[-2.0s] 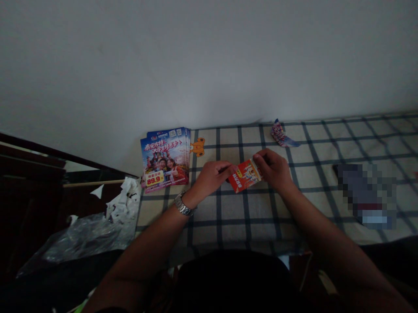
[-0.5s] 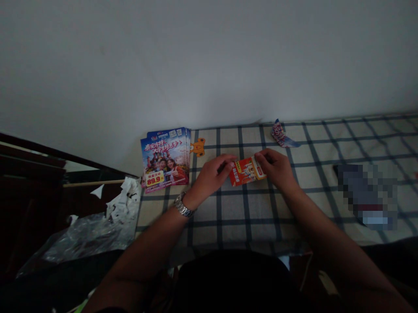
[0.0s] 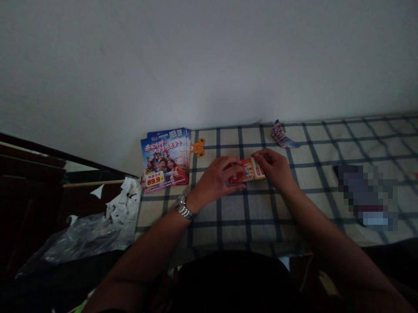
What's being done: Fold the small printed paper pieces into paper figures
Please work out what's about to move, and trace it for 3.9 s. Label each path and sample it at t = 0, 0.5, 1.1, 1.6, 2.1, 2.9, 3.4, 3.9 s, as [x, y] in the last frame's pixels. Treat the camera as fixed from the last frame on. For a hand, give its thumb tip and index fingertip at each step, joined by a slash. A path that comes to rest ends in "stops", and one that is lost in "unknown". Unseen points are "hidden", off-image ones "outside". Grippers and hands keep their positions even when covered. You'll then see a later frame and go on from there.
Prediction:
small red printed paper: [246, 170] [245, 164] [239, 174] [239, 173] [241, 179] [243, 181] stops
left hand: [246, 187]/[246, 171] [234, 167]/[236, 165] [233, 165]/[237, 162] [233, 166]/[236, 162] [239, 171]/[238, 170] [238, 169]/[238, 161] [237, 168]/[234, 169] [238, 168]/[236, 169]
right hand: [253, 156]/[254, 158] [258, 153]/[254, 161] [249, 162]/[247, 162] [250, 161]/[248, 162] [249, 163]/[247, 163] [246, 170]/[247, 173] [246, 166]/[248, 176] [243, 169]/[243, 177]

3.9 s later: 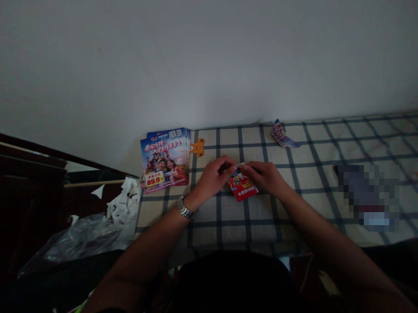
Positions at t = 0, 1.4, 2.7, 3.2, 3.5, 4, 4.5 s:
small red printed paper: [243, 183] [243, 178] [238, 178] [241, 185] [243, 187] [237, 178] [235, 173]
left hand: [238, 168]/[235, 169] [235, 164]/[232, 166] [233, 163]/[231, 167] [240, 170]/[237, 175] [240, 171]/[238, 175] [232, 162]/[229, 166] [227, 157]/[224, 162]
right hand: [243, 169]/[243, 177] [246, 164]/[252, 175] [244, 171]/[242, 178] [242, 175]/[239, 175] [242, 174]/[241, 178] [245, 171]/[244, 176] [248, 169]/[247, 176]

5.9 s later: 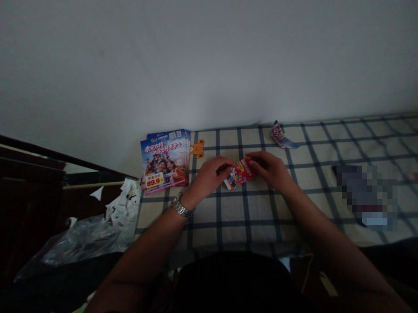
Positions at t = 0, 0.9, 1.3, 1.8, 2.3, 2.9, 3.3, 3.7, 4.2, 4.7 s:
small red printed paper: [239, 173] [238, 164] [239, 164] [239, 164] [239, 164] [234, 163] [232, 163] [232, 162] [239, 159] [241, 160]
left hand: [232, 169]/[235, 168] [234, 175]/[239, 166] [237, 180]/[240, 171] [237, 176]/[240, 171] [231, 174]/[244, 166] [223, 169]/[233, 163] [235, 180]/[236, 167] [235, 177]/[236, 168] [239, 184]/[244, 177] [240, 185]/[243, 179]
right hand: [250, 163]/[246, 157] [246, 171]/[238, 164] [247, 170]/[239, 163] [252, 165]/[251, 164] [248, 173]/[250, 169] [247, 173]/[242, 168] [248, 173]/[243, 168] [251, 179]/[245, 171] [257, 166]/[255, 165] [252, 165]/[253, 164]

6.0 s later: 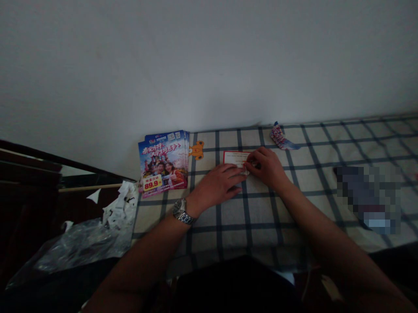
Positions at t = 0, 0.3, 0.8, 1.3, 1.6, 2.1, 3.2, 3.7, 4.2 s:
right hand: [246, 163]/[249, 163] [249, 165]/[247, 162] [249, 175]/[242, 170] [249, 173]/[242, 171] stops

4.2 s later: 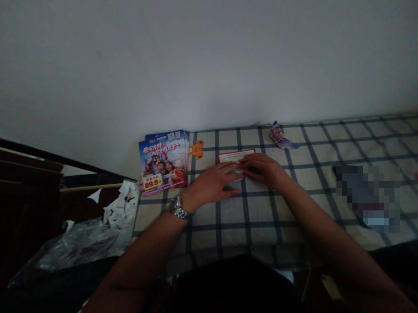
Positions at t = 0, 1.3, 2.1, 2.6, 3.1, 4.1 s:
right hand: [245, 172]/[242, 171] [245, 175]/[243, 172] [247, 175]/[248, 176] [248, 175]/[249, 176] [249, 173]/[250, 175] [260, 155]/[261, 157]

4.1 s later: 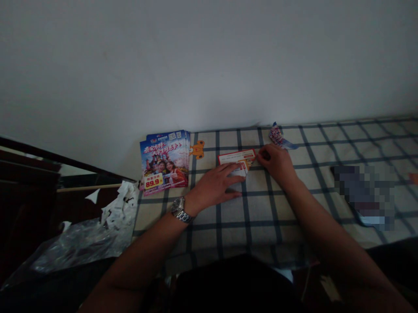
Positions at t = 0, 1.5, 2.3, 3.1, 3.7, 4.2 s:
left hand: [240, 195]/[244, 180] [234, 182]/[241, 173] [235, 183]/[242, 173] [235, 182]/[242, 176] [234, 183]/[242, 174] [228, 182]/[236, 176]
right hand: [259, 156]/[261, 158] [244, 177]/[246, 173] [244, 176]/[245, 173] [246, 172]/[246, 171] [245, 173]/[239, 168] [245, 173]/[239, 170]

